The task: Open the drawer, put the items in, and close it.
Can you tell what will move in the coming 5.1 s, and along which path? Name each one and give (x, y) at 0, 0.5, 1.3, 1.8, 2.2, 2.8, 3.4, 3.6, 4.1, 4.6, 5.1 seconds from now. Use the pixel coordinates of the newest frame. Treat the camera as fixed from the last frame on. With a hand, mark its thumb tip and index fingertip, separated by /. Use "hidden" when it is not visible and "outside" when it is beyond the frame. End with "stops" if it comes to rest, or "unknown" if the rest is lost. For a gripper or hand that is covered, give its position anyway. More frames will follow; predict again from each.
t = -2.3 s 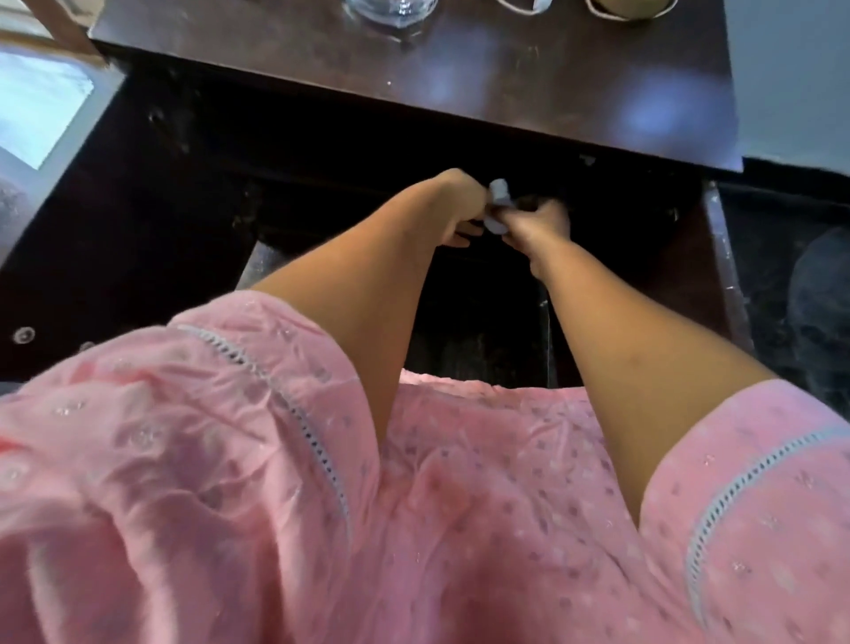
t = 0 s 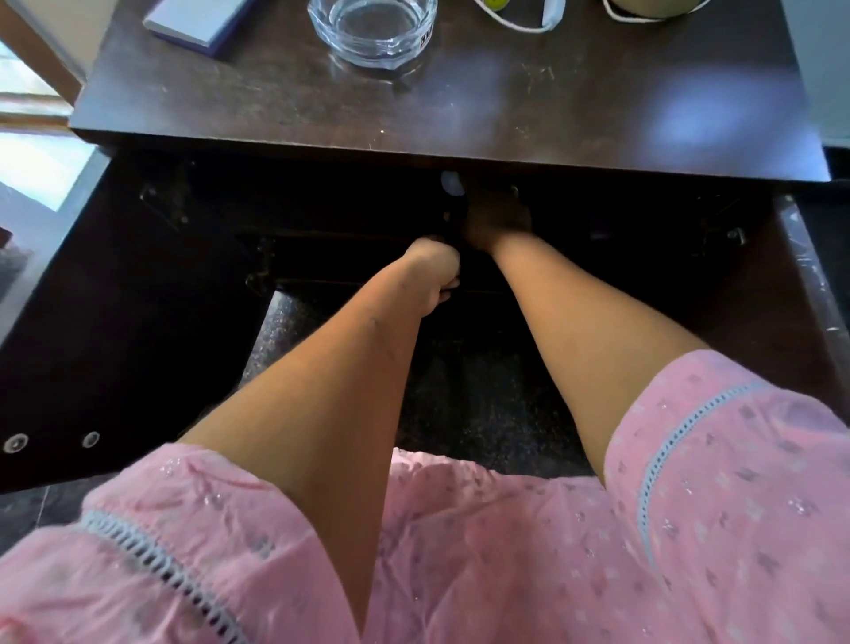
white light bulb: (453, 183) (522, 199) (542, 198) (527, 204) (517, 203) (535, 192) stops
small pink bottle: (495, 4) (495, 4) (495, 4) (495, 4) (495, 4) (495, 4) (495, 4) (495, 4) (495, 4) (436, 10) (372, 17)
left hand: (449, 263)/(457, 256) (467, 261)/(468, 244) (476, 258)/(474, 238) (482, 257)/(475, 233) (476, 255)/(468, 231) (482, 262)/(477, 239) (481, 250)/(472, 228) (483, 246)/(470, 219) (402, 56)/(414, 46) (357, 30)/outside outside
right hand: (448, 207)/(456, 175) (509, 214)/(530, 196) (523, 209)/(574, 183) (515, 217)/(576, 177) (512, 220)/(551, 188) (514, 209)/(566, 189) (512, 209)/(571, 179) (512, 213)/(575, 180) (435, 134)/(451, 162) outside (376, 45)/outside

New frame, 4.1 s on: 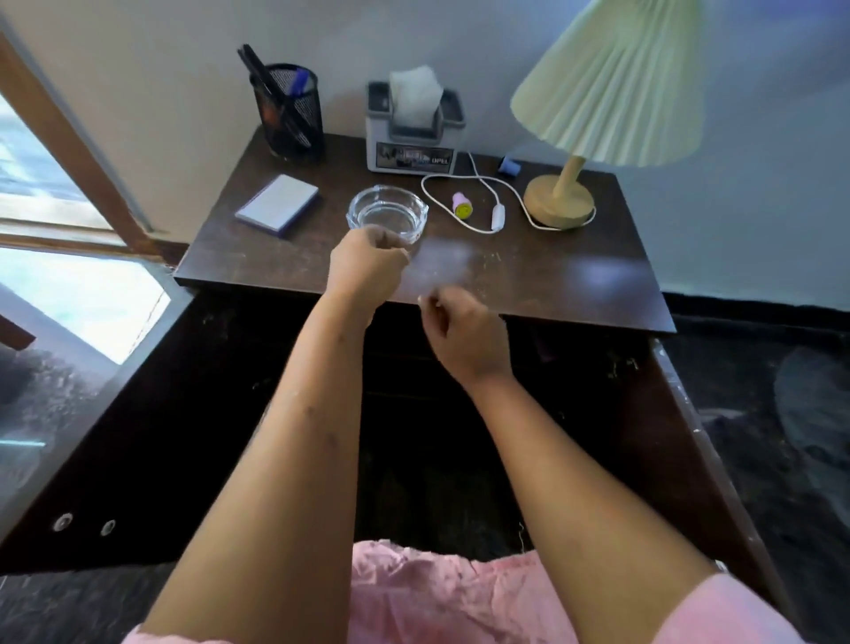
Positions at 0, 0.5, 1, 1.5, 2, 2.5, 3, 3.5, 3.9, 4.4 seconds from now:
small pink bottle: (461, 206) (423, 211) (381, 216) (429, 207) (473, 250) (408, 346) (447, 344) (448, 334) stops
small blue bottle: (509, 167) (509, 167) (509, 167) (490, 171) (470, 176) (471, 377) (463, 349) (469, 338) stops
left hand: (409, 255)/(416, 251) (379, 234)/(393, 217) (391, 212)/(389, 207) (437, 207)/(435, 195) (480, 256)/(477, 247) (417, 349)/(414, 344) (445, 345)/(447, 342) (446, 334)/(449, 336) (450, 341)/(442, 328) (436, 343)/(424, 347)
right hand: (426, 296)/(436, 311) (455, 212)/(447, 208) (391, 244)/(393, 200) (507, 184)/(502, 148) (466, 169)/(475, 160) (464, 380)/(470, 375) (466, 343)/(479, 338) (483, 341)/(486, 334) (480, 340)/(484, 326) (438, 355)/(437, 365)

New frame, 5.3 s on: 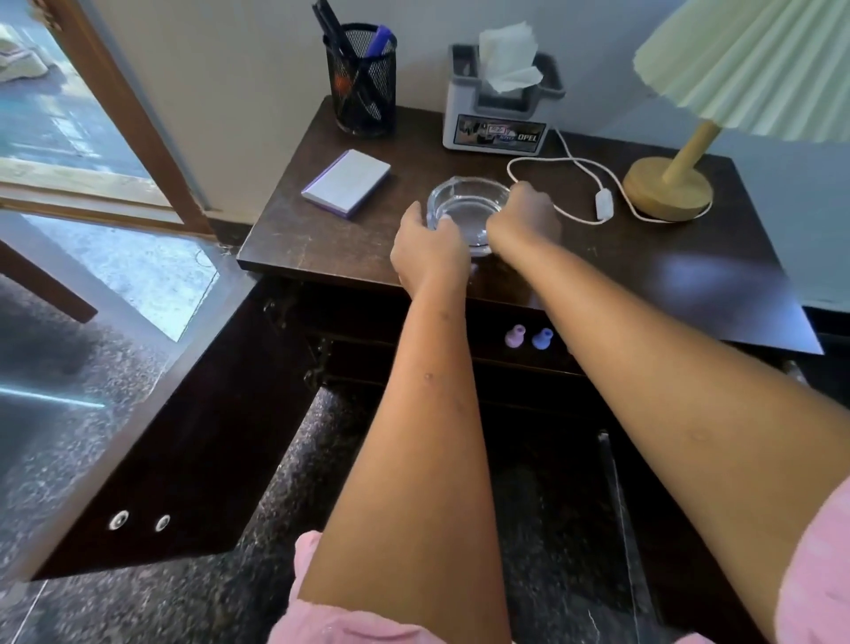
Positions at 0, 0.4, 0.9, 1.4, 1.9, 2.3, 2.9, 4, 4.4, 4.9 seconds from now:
clear glass ashtray: (467, 215) (462, 285) (448, 344) (460, 324) (460, 319) (463, 319) stops
white and purple notepad: (345, 182) (345, 182) (345, 182) (345, 182) (345, 182) (345, 182) (345, 182) (344, 190) (358, 271) (380, 364)
left hand: (439, 220)/(414, 200) (443, 267)/(452, 268) (417, 348)/(427, 339) (453, 330)/(447, 326) (445, 333)/(441, 327) unknown
right hand: (513, 216)/(515, 202) (511, 275)/(494, 260) (474, 351)/(473, 346) (477, 349)/(475, 337) (460, 348)/(472, 334) unknown

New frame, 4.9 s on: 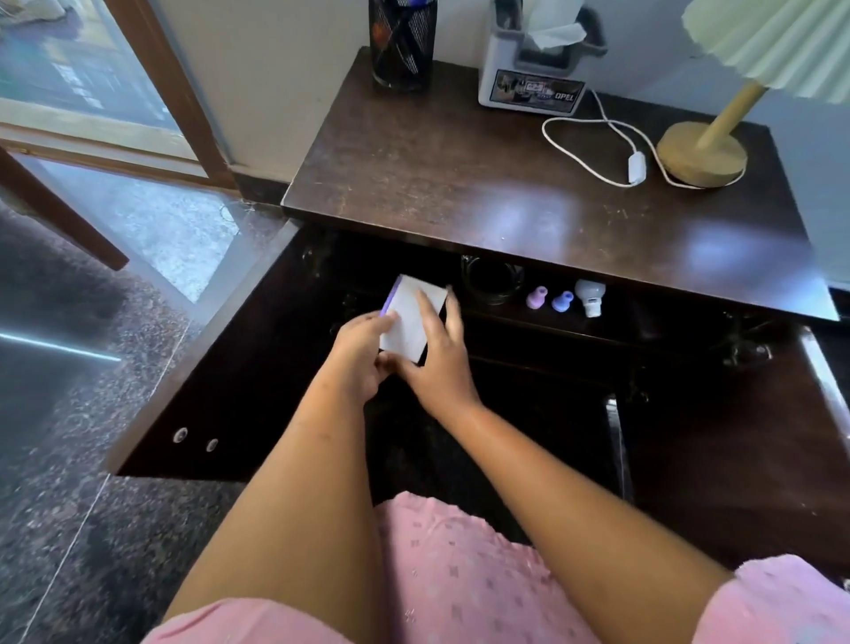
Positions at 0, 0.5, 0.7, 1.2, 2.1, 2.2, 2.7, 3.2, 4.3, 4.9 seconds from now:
white and purple notepad: (410, 316) (412, 280) (413, 269) (404, 266) (416, 270) (416, 270) (416, 270) (416, 270) hidden hidden
dark wooden cabinet door: (239, 372) (239, 372) (239, 372) (239, 372) (255, 359) (259, 354) (328, 339) (375, 324) (403, 293) (407, 300)
dark wooden cabinet door: (750, 458) (750, 458) (750, 458) (750, 458) (750, 458) (750, 458) (750, 458) (750, 458) (750, 458) (789, 473)
left hand: (394, 314)/(401, 316) (406, 300)/(405, 292) (399, 300)/(407, 288) (410, 293)/(409, 285) (219, 398)/(161, 391) (211, 401)/(177, 387) (356, 396)/(333, 394) (464, 339)/(451, 342) (526, 307)/(490, 281) (763, 428)/(725, 384)
right hand: (383, 353)/(418, 292) (419, 307)/(419, 287) (420, 292)/(421, 274) (413, 290)/(410, 264) (449, 364)/(437, 353) (457, 369)/(445, 357) (446, 383)/(442, 380) (487, 358)/(480, 372) (510, 319)/(510, 307) (784, 452)/outside

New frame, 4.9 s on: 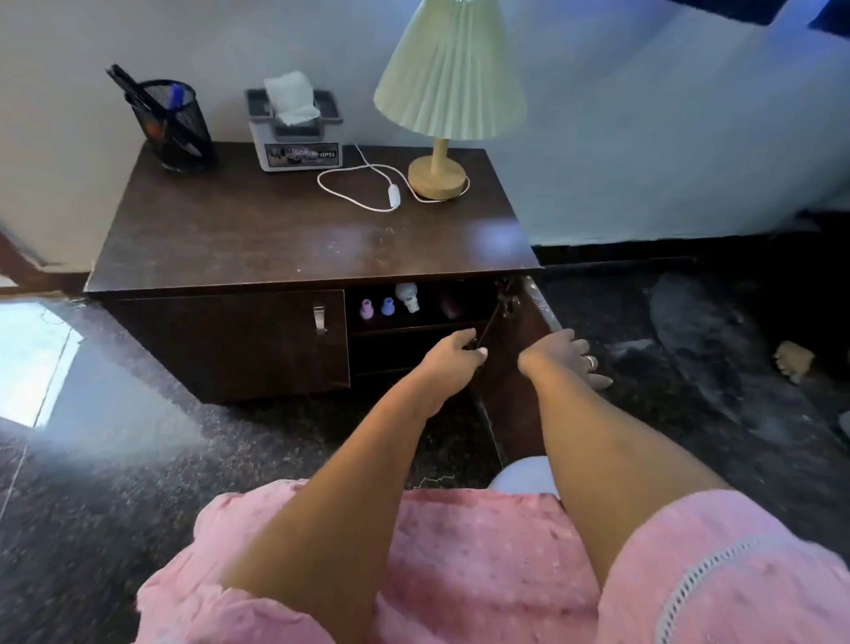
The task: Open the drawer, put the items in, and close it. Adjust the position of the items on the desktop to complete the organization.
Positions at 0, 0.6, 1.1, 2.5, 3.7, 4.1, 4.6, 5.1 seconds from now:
dark wooden cabinet door: (525, 372) (490, 342) (445, 339) (450, 320) (422, 320) (422, 320) hidden hidden
gray tissue box holder: (295, 133) (295, 133) (295, 133) (295, 133) (295, 133) (290, 120) (290, 112) (285, 91)
left hand: (486, 347)/(472, 328) (441, 374)/(428, 391) (370, 328)/(353, 326) (376, 309)/(346, 296) (260, 154)/(235, 123) (263, 144)/(244, 114) (272, 117)/(262, 119) (276, 114)/(274, 126)
right hand: (528, 361)/(571, 339) (478, 341)/(486, 337) (434, 303)/(473, 310) (377, 314)/(388, 309) (335, 161)/(338, 117) (308, 120)/(312, 81) (298, 88)/(319, 95) (302, 84)/(316, 98)

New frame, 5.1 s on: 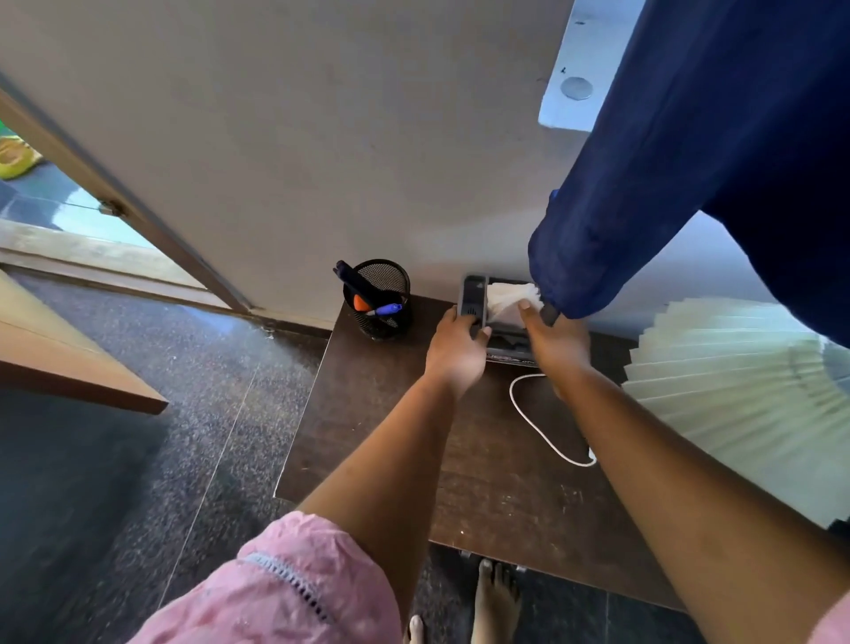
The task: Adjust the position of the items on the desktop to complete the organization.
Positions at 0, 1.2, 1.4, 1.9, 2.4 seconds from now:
gray tissue box holder: (506, 319) (499, 329) (490, 325) stops
black mesh pen holder: (379, 297) (379, 297) (379, 297) (381, 296) (391, 310)
left hand: (486, 326)/(478, 318) (469, 343)/(467, 328) (423, 349)/(423, 335) (389, 323)/(358, 278) (406, 338)/(363, 283)
right hand: (528, 298)/(539, 296) (522, 330)/(561, 331) (503, 337)/(557, 309) (408, 314)/(421, 265) (416, 331)/(427, 277)

